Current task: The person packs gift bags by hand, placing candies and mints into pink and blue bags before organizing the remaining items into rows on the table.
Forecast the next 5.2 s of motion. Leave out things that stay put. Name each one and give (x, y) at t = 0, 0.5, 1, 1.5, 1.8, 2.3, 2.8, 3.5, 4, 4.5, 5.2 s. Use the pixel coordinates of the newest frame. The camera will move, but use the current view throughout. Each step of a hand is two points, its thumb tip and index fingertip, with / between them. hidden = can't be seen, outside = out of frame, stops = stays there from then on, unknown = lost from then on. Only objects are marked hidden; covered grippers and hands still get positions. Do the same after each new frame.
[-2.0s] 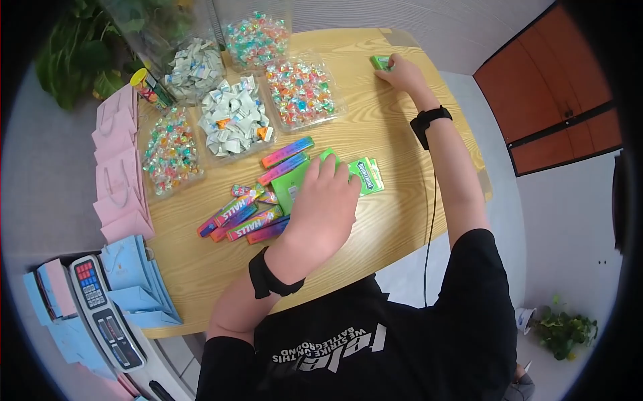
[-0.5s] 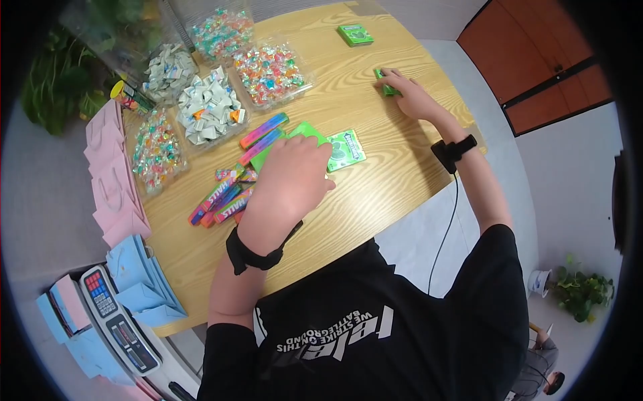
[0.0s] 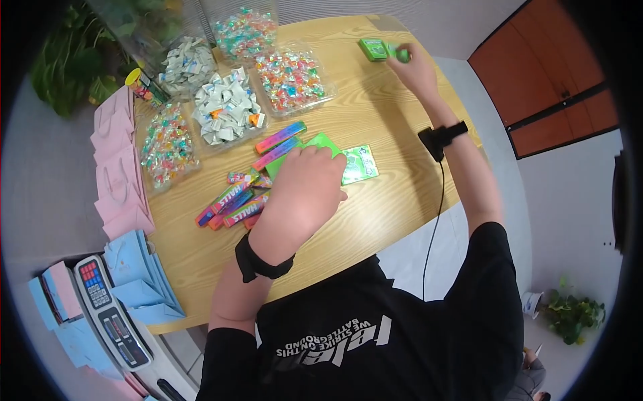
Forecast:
green Doublemint gum pack: (399, 52) (364, 44) (364, 42) (372, 45) stops
green Doublemint gum pack: (359, 164) (359, 164) (359, 164) (354, 167) (386, 119) (385, 80) (383, 72) stops
green Doublemint gum pack: (321, 144) (321, 144) (321, 144) (321, 144) (321, 144) (321, 144) (321, 144) (385, 126) (389, 119) (393, 112) (393, 68)
left hand: (340, 195)/(336, 167) (337, 192)/(332, 169) (336, 191)/(330, 170) (330, 184)/(325, 161) (331, 187)/(323, 166) (325, 191)/(325, 155) (306, 189)/(309, 152) (308, 166)/(312, 160) (307, 181)/(315, 154) (310, 165)/(314, 160) (309, 166)/(314, 159)
right hand: (388, 58)/(399, 51) (364, 54)/(374, 42) (358, 48)/(374, 36) (371, 168)/(356, 149) (385, 134)/(376, 120) (381, 90)/(377, 74) (357, 153)/(336, 125) (392, 126)/(384, 114) (397, 131)/(386, 110) (399, 128)/(388, 103) (385, 73)/(403, 73)

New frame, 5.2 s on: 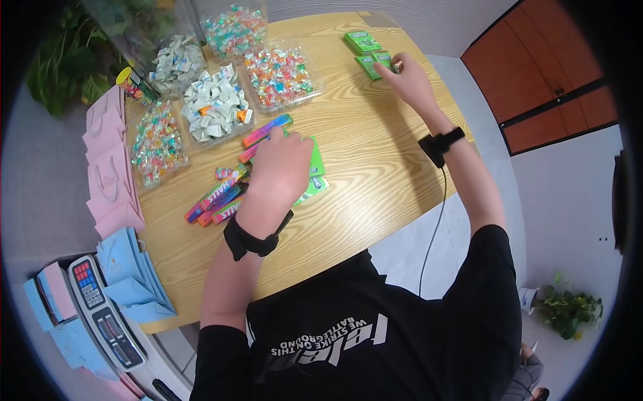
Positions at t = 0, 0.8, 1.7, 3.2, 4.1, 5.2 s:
green Doublemint gum pack: (314, 158) (314, 158) (307, 158) (381, 105) (371, 55) (374, 58)
left hand: (297, 161)/(302, 154) (299, 162)/(302, 156) (282, 166)/(288, 146) (290, 172)/(294, 152) (286, 172)/(296, 149) (285, 183)/(284, 148)
right hand: (374, 68)/(393, 68) (367, 65)/(382, 57) (323, 171)/(315, 144) (386, 122)/(381, 100) (366, 66)/(376, 52) (314, 172)/(294, 138)

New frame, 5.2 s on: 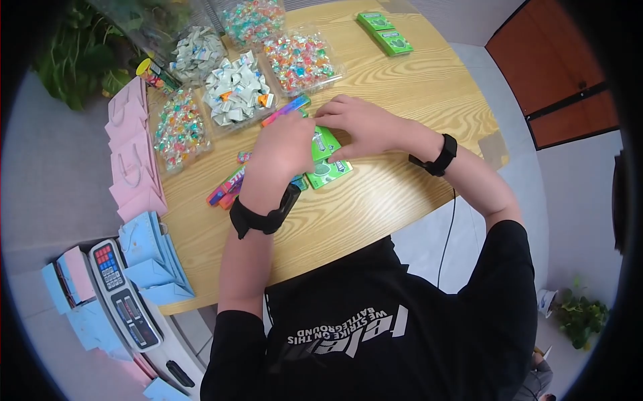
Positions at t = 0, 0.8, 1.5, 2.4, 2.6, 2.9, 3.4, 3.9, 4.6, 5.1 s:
green Doublemint gum pack: (323, 143) (396, 99) (411, 69) (408, 68) (408, 68) (408, 68) (408, 68) (408, 68) hidden hidden
green Doublemint gum pack: hidden (337, 157) (337, 157) (334, 156) (340, 150) (362, 114) (393, 111) (384, 106) (408, 63) (407, 65)
green Doublemint gum pack: (329, 171) (329, 171) (329, 171) (329, 171) (329, 171) (329, 171) (339, 165) (340, 155) (357, 149) (358, 154)
left hand: (307, 167)/(306, 131) (325, 177)/(326, 142) (325, 177)/(326, 143) (318, 171)/(318, 145) (329, 174)/(326, 139) (325, 169)/(316, 118) (320, 178)/(331, 143) (314, 160)/(329, 132) (355, 171)/(338, 131) (342, 177)/(342, 129)
right hand: (337, 156)/(315, 121) (408, 79)/(405, 83) (407, 79)/(422, 76) (346, 165)/(336, 140) (354, 165)/(343, 144) (372, 106)/(374, 113) (404, 105)/(400, 91) (402, 121)/(395, 103) (404, 77)/(418, 73) (404, 76)/(420, 69)

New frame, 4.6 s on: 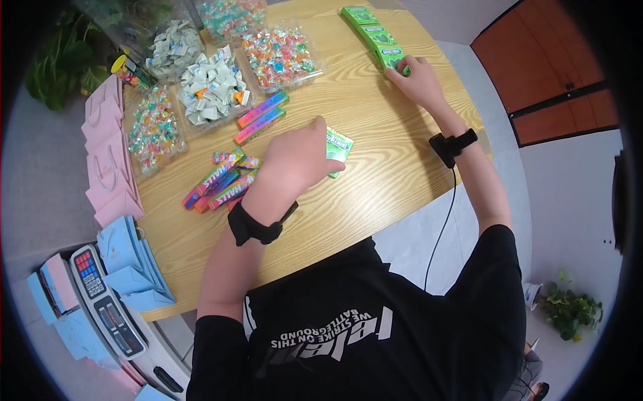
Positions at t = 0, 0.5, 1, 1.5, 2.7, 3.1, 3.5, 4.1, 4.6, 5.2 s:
green Doublemint gum pack: (337, 149) (338, 155) (336, 156) (335, 154) (360, 113) (387, 58) (385, 54) (393, 60) stops
rainbow Halls candy stick: (219, 172) (219, 172) (219, 172) (219, 172) hidden hidden hidden (217, 175) (224, 157) (315, 84)
left hand: (335, 172)/(318, 129) (321, 177)/(321, 128) (318, 176)/(319, 135) (319, 176)/(320, 136) (294, 152)/(279, 117) (288, 153)/(273, 120) (252, 148)/(237, 110) (209, 197)/(203, 179) (212, 176)/(209, 168) (334, 113)/(319, 105)
right hand: (387, 74)/(403, 69) (388, 73)/(405, 66) (384, 66)/(400, 60) (383, 52)/(385, 48) (359, 123)/(362, 98) (381, 70)/(397, 56) (377, 63)/(393, 49) (276, 123)/(265, 107) (251, 145)/(230, 136) (322, 103)/(319, 84)

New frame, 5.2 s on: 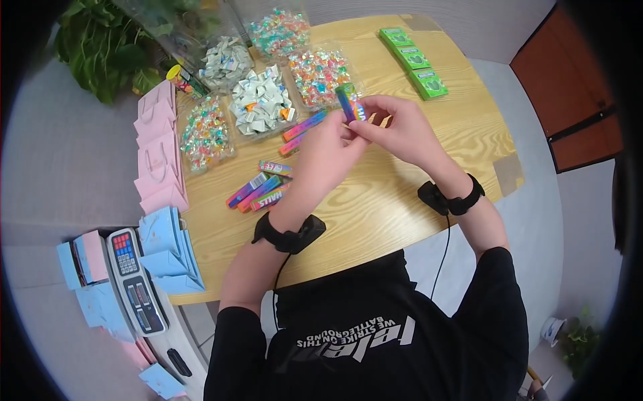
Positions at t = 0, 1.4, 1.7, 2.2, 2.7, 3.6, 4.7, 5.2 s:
rainbow Halls candy stick: (353, 105) (357, 54) (357, 54) (357, 54) (357, 54) (357, 54) (353, 54) (367, 66)
rainbow Halls candy stick: (292, 146) (304, 134) (342, 150) (383, 130) (393, 132) (386, 133) (389, 147) (389, 147)
left hand: (368, 133)/(356, 125) (300, 166)/(296, 144) (318, 182)/(315, 158) (291, 196)/(288, 154) (288, 197)/(289, 157) (289, 197)/(293, 158) (290, 198)/(293, 167) (294, 201)/(299, 167)
right hand: (356, 124)/(355, 106) (337, 138)/(320, 125) (366, 141)/(355, 134) (395, 132)/(392, 120) (396, 135)/(383, 110) (407, 144)/(418, 135) (367, 54)/(364, 49) (383, 68)/(381, 65)

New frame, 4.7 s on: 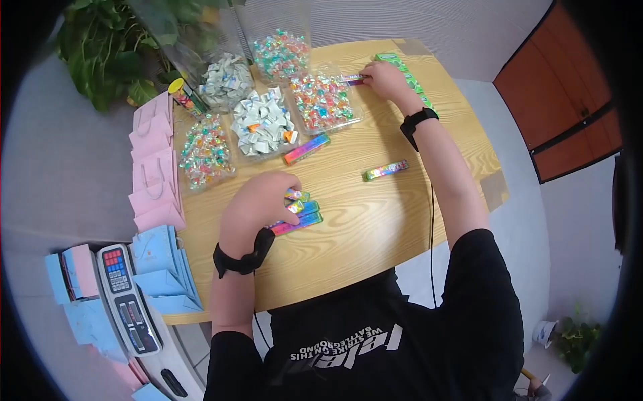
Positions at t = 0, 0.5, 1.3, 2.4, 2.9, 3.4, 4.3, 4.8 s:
rainbow Halls candy stick: (351, 79) (365, 91) (364, 83) stops
rainbow Halls candy stick: (385, 170) (385, 170) (385, 173) (360, 89) (358, 88) (363, 84) stops
rainbow Halls candy stick: (306, 149) (306, 149) (306, 149) (306, 149) (306, 149) (306, 149) (341, 163) (372, 145)
left hand: (293, 219)/(295, 189) (296, 222)/(301, 189) (295, 226)/(294, 183) (280, 236)/(276, 198) (278, 237)/(275, 198) (266, 220)/(261, 207) (265, 223)/(261, 197) (285, 212)/(287, 182)
right hand: (363, 80)/(361, 74) (379, 94)/(376, 90) (396, 179)/(390, 166) (366, 92)/(363, 78) (366, 90)/(362, 82) (362, 107)/(356, 98) (361, 167)/(356, 156) (378, 150)/(378, 144)

